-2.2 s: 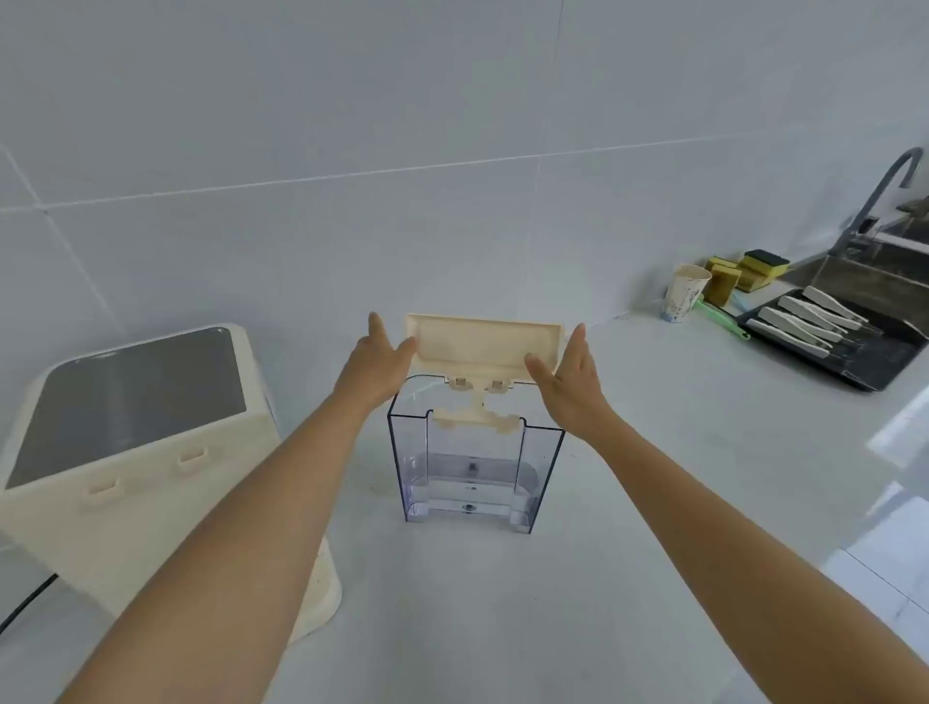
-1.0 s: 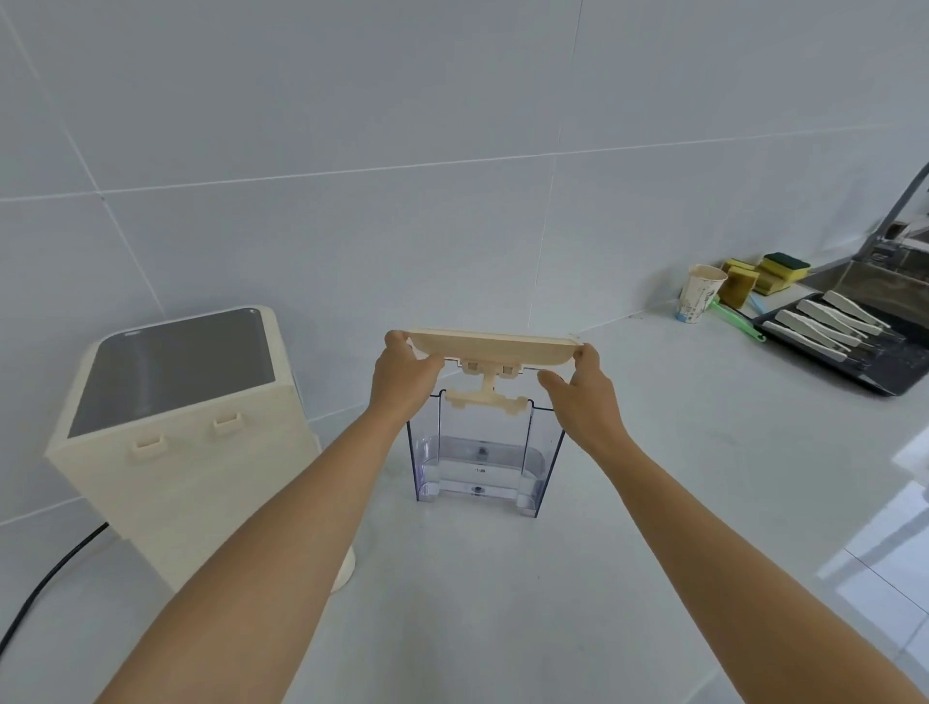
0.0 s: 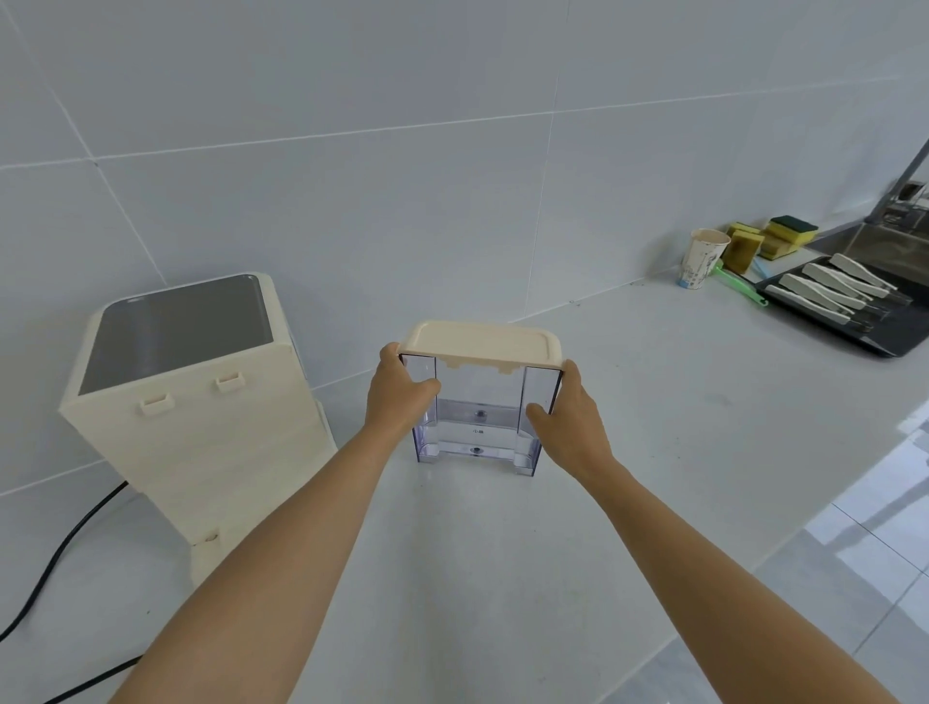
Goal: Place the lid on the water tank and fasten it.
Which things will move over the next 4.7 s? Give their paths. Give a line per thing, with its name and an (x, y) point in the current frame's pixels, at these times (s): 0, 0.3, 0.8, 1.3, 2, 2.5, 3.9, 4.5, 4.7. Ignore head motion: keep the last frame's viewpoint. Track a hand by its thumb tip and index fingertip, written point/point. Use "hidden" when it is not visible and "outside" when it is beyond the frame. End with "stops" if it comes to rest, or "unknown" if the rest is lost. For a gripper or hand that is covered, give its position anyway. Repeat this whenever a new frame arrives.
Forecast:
cream tank lid: (483, 343) (481, 344) (481, 344) (479, 347) (470, 359) (481, 362) stops
clear plastic water tank: (480, 414) (482, 415) (488, 415) (485, 419) (463, 455) (467, 451) (475, 447) stops
left hand: (433, 384)/(407, 351) (450, 389)/(385, 364) (455, 343)/(398, 369) (461, 338)/(397, 351) (463, 328)/(467, 341) (492, 342)/(461, 305) (436, 401)/(448, 342) (445, 414)/(388, 335) (446, 436)/(411, 369)
right hand: (533, 402)/(556, 361) (538, 356)/(573, 328) (532, 329)/(560, 312) (519, 354)/(539, 356) (470, 387)/(495, 412) (503, 312)/(523, 298) (534, 346)/(534, 372) (516, 393)/(572, 334) (510, 440)/(569, 369)

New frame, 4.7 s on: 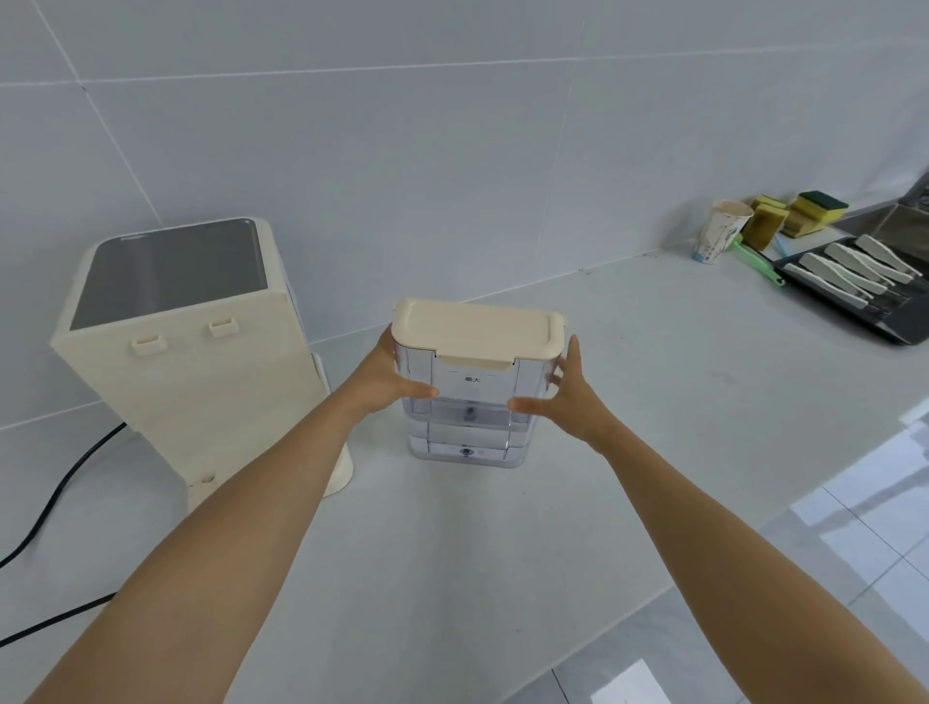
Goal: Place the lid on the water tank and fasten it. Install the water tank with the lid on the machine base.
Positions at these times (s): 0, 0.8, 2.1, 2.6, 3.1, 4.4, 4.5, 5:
cream tank lid: (479, 329) (448, 325) (181, 311) (183, 311) (189, 326) (199, 339) stops
clear plastic water tank: (470, 411) (441, 410) (195, 426) (199, 418) (205, 428) (215, 438) stops
left hand: (441, 394)/(410, 326) (409, 395)/(380, 333) (154, 414)/(109, 342) (147, 412)/(118, 352) (160, 425)/(134, 368) (172, 436)/(140, 383) (171, 434)/(135, 381) (176, 429)/(128, 374)
right hand: (505, 402)/(570, 336) (472, 400)/(497, 338) (252, 389)/(253, 332) (241, 387)/(255, 329) (243, 396)/(259, 338) (252, 405)/(271, 349) (252, 407)/(272, 347) (252, 407)/(279, 352)

